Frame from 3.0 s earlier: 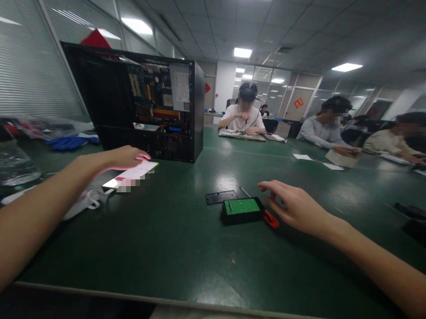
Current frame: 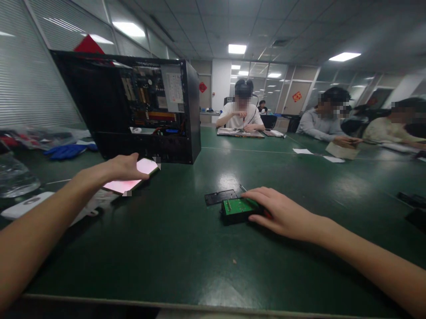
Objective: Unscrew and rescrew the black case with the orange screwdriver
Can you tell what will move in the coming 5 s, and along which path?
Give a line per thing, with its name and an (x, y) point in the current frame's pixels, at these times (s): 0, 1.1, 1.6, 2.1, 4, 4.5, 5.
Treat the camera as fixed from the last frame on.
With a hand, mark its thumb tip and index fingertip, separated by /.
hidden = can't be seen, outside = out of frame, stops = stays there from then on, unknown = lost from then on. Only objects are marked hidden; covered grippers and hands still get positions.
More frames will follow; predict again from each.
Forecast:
open black case with green circuit board: (241, 210) (373, 174) (379, 192) (382, 195) stops
left hand: (148, 176)/(138, 159) (155, 165)/(144, 152) (219, 204)/(216, 186) (221, 201)/(224, 190) unknown
right hand: (252, 219)/(241, 199) (368, 165)/(375, 162) (379, 179)/(383, 176) (323, 156)/(324, 151) unknown

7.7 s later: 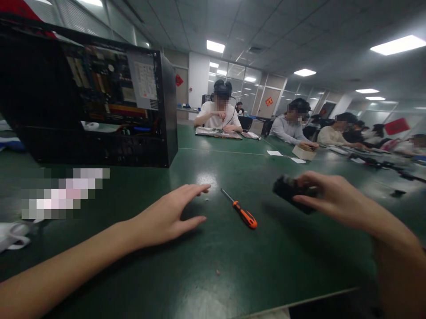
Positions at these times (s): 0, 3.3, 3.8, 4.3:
closed black case: (294, 193) (218, 222) (217, 226) (217, 209)
orange and black screwdriver: (242, 211) (242, 211) (242, 211) (233, 203)
left hand: (202, 218)/(211, 188) (217, 232)/(225, 216) (222, 233)/(226, 215) (222, 217)/(225, 203)
right hand: (298, 201)/(298, 190) outside/(348, 298) outside (239, 213)/(237, 209)

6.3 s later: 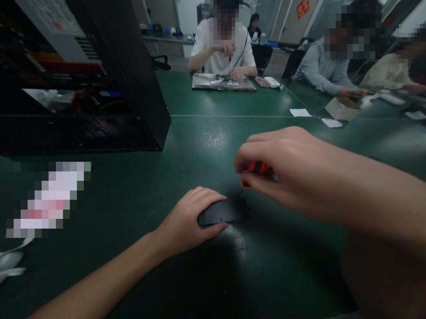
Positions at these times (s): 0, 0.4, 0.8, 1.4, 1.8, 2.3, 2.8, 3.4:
orange and black screwdriver: (252, 174) (242, 189) (247, 182) (233, 203) (233, 190) (231, 177) (232, 187) (232, 183)
left hand: (224, 223)/(226, 201) (225, 221)/(227, 201) (227, 223)/(228, 204) (227, 224)/(228, 205) (228, 222)/(229, 203) (227, 224)/(236, 208) (226, 222)/(233, 204) (225, 224)/(233, 211)
right hand: (248, 181)/(246, 185) (253, 194)/(234, 191) (245, 195)/(241, 200) (220, 222)/(225, 221) (219, 191)/(220, 192) (216, 163)/(219, 165) (221, 181)/(217, 182) (210, 165)/(231, 165)

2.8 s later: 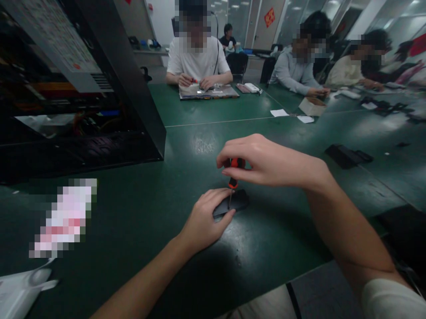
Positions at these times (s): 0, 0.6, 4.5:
closed black case: (231, 204) (230, 205) (227, 217)
right hand: (227, 172)/(224, 174) (216, 163)/(231, 162) (233, 195)/(232, 197)

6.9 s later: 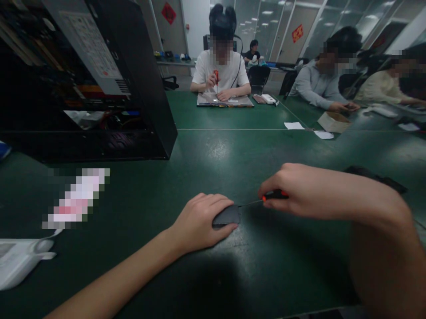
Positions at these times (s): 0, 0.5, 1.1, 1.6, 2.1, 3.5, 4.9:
closed black case: (224, 216) (222, 218) (220, 218) (215, 216) (216, 208) (215, 211) (213, 206)
orange and black screwdriver: (270, 197) (265, 198) (252, 202) (248, 203) (244, 205) (244, 211) (236, 213)
left hand: (234, 226)/(234, 206) (234, 226)/(233, 207) (232, 229)/(232, 209) (219, 225)/(221, 206) (220, 216)/(219, 197) (216, 223)/(220, 201) (216, 218)/(216, 197)
right hand: (267, 203)/(268, 209) (258, 199)/(263, 204) (245, 200)/(259, 209) (242, 201)/(254, 208) (238, 203)/(249, 209) (240, 214)/(245, 213) (228, 216)/(242, 217)

